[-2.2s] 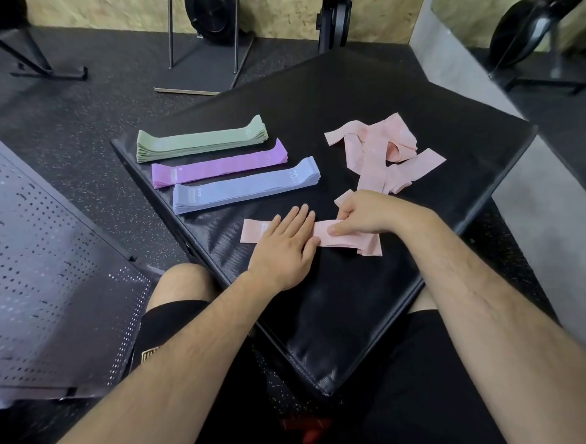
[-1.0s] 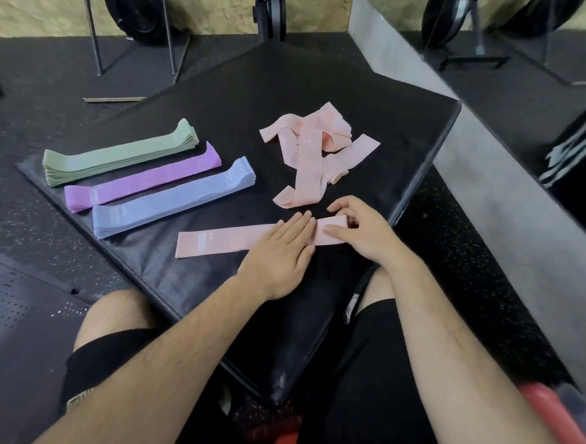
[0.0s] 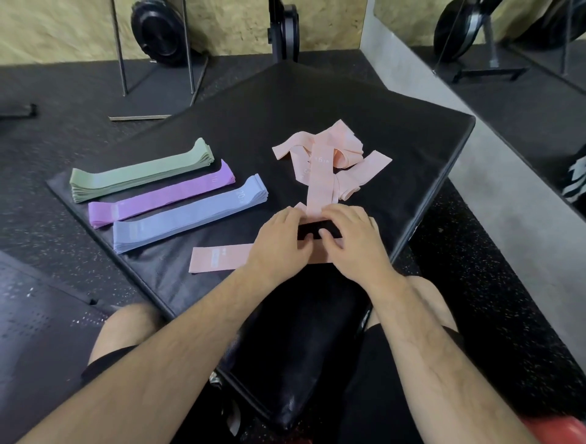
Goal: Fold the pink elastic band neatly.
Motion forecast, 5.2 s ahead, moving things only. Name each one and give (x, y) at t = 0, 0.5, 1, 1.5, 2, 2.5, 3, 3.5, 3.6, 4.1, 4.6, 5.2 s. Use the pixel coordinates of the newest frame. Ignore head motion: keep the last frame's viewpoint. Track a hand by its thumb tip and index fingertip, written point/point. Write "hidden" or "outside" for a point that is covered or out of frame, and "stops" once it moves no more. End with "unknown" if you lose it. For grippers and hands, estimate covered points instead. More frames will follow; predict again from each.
pink elastic band: (320, 179) (318, 173) (309, 179) (298, 199) (281, 277) (276, 258) (271, 258) (273, 259) (273, 259) (278, 249) (274, 255) (280, 251)
left hand: (306, 237)/(305, 219) (300, 186)/(311, 183) (257, 112)/(246, 85) (225, 131)/(227, 141) (231, 223)/(232, 228) (197, 241)/(196, 239) (193, 251)/(195, 243) (197, 256)/(196, 231) (213, 259)/(213, 229) (221, 253)/(216, 229) (223, 252)/(217, 228) (260, 256)/(254, 229)
right hand: (325, 231)/(319, 217) (320, 191)/(306, 164) (283, 131)/(278, 120) (252, 150)/(253, 163) (249, 236)/(258, 249) (227, 241)/(243, 246) (224, 246)/(243, 247) (221, 248)/(243, 246) (220, 248)/(241, 247) (248, 240)/(262, 241) (264, 246)/(281, 245) (279, 242)/(292, 243)

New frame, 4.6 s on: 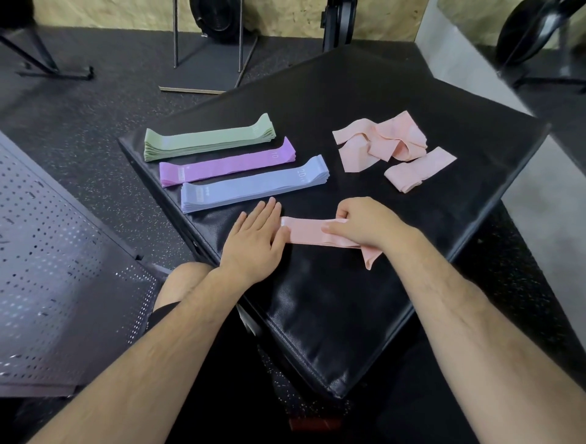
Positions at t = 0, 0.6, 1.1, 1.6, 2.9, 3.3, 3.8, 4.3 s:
pink elastic band: (419, 169) (419, 169) (419, 169) (419, 169) (419, 169) (427, 164) (409, 165) (355, 267)
left hand: (284, 225)/(277, 202) (320, 234)/(314, 208) (318, 231)/(315, 204) (370, 236)/(367, 209) (398, 225)/(403, 201) (399, 199)/(399, 171) (408, 175)/(409, 157) (350, 269)/(358, 243)
right hand: (324, 226)/(341, 227) (341, 223)/(354, 226) (362, 229)/(377, 229) (395, 238)/(388, 215) (412, 230)/(410, 216) (413, 195)/(405, 180) (419, 179)/(410, 160) (365, 279)/(371, 248)

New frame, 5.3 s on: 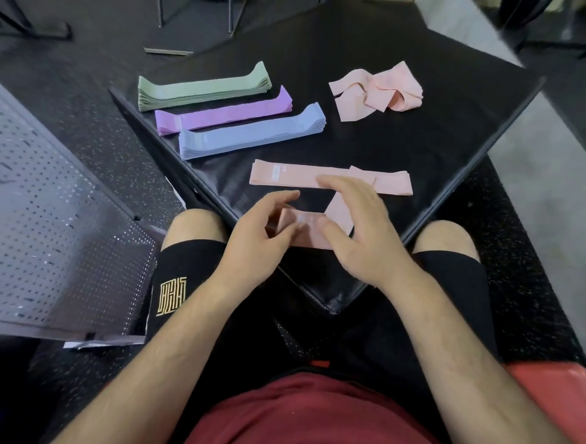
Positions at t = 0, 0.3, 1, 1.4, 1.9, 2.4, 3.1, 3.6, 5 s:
pink elastic band: (322, 229) (312, 233) (325, 173) (322, 172) (328, 173) (336, 167) (340, 175) (343, 168) (335, 171)
left hand: (298, 224)/(301, 196) (279, 200)/(279, 198) (255, 161)/(254, 156) (258, 158)/(259, 156) (280, 171)/(277, 151) (286, 170)/(276, 148) (321, 174)/(316, 154) (328, 177)/(321, 155) (372, 183)/(377, 163)
right hand: (323, 219)/(317, 187) (288, 207)/(288, 214) (286, 162)/(302, 172) (294, 165)/(304, 167) (294, 166)/(304, 171) (318, 161)/(338, 160) (325, 171)/(349, 179) (354, 163)/(374, 166) (403, 180)/(398, 179)

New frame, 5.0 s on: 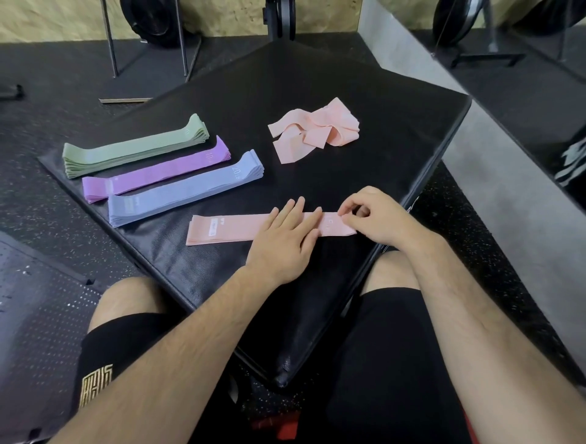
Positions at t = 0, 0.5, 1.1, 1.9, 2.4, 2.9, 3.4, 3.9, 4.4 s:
pink elastic band: (266, 227) (259, 223) (277, 221) stops
pink elastic band: (293, 144) (293, 144) (294, 139) (307, 110) (318, 82) (321, 113) (231, 145) (272, 222) (269, 231)
left hand: (313, 228)/(317, 205) (312, 212)/(315, 196) (293, 173)/(302, 169) (287, 111)/(308, 89) (306, 19)/outside outside (185, 34)/(194, 42) (191, 191)/(197, 193) (191, 219)/(194, 218)
right hand: (345, 219)/(340, 219) (329, 206)/(331, 210) (309, 176)/(306, 162) (325, 113)/(304, 104) (334, 4)/outside (296, 2)/outside (208, 76)/(209, 87) (219, 202)/(236, 213) (218, 220)/(233, 228)

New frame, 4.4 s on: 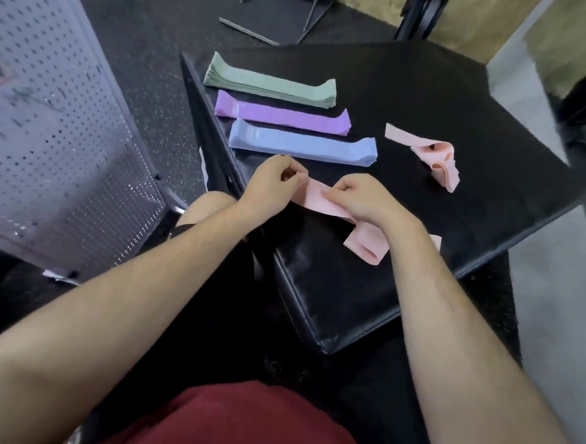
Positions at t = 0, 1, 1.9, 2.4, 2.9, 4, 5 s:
pink elastic band: (355, 220) (358, 216) (369, 221) (373, 214) (363, 211) (372, 221) (355, 213)
left hand: (303, 176)/(305, 176) (305, 174)/(311, 171) (318, 193)/(320, 172) (318, 192)/(320, 172) (326, 195)/(321, 170) (366, 216)/(367, 191) (407, 245)/(416, 224)
right hand: (324, 188)/(331, 201) (325, 182)/(334, 193) (335, 192)/(344, 203) (355, 194)/(362, 202) (367, 206)/(392, 215) (399, 226)/(414, 232) (426, 250)/(428, 245)

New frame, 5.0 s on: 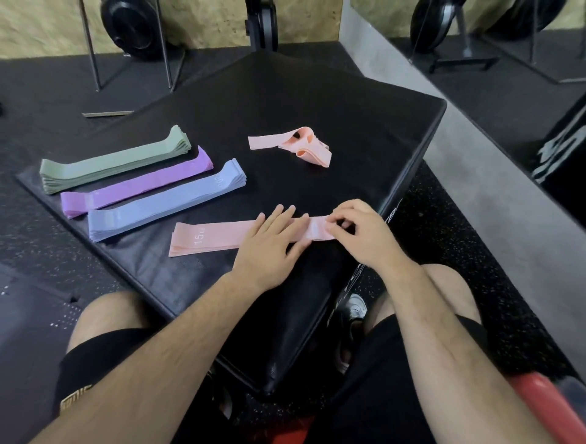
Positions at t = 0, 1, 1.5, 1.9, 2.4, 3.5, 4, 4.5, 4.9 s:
pink elastic band: (247, 233) (261, 234) stops
pink elastic band: (312, 148) (314, 148) (313, 132) (304, 92) (244, 92) (250, 285) (255, 242) stops
left hand: (305, 236)/(305, 211) (314, 174)/(319, 156) (299, 148)/(313, 130) (292, 49)/(300, 16) outside (202, 247)/(202, 243) (183, 217)/(178, 218) (190, 228)/(180, 206) (191, 251)/(189, 212)
right hand: (327, 229)/(326, 224) (324, 174)/(316, 166) (324, 151)/(324, 128) (321, 51)/(303, 26) outside (219, 250)/(226, 260) (206, 223)/(220, 229) (205, 224)/(219, 227) (203, 225)/(216, 225)

